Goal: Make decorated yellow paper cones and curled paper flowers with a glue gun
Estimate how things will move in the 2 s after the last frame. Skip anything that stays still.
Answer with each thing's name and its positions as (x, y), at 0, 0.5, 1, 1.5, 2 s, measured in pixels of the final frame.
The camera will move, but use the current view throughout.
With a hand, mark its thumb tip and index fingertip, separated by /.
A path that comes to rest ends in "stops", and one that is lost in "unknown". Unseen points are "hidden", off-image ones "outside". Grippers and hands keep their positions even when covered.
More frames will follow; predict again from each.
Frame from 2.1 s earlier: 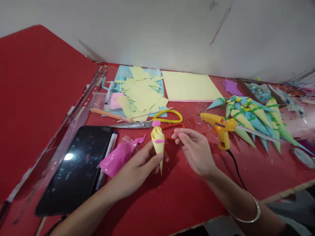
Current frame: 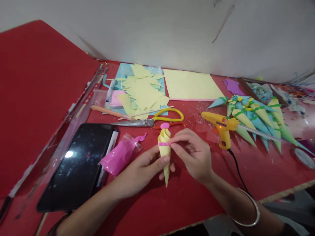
yellow paper cone with pink decoration: (165, 151) (165, 151) (163, 142) (159, 147) (159, 147)
left hand: (173, 157)/(174, 163) (173, 159)/(174, 166) (161, 152)/(159, 138) (140, 142)/(131, 132) (135, 143)/(136, 141)
right hand: (172, 143)/(169, 144) (173, 145)/(170, 145) (179, 140)/(172, 142) (177, 138)/(171, 142) (176, 140)/(170, 144)

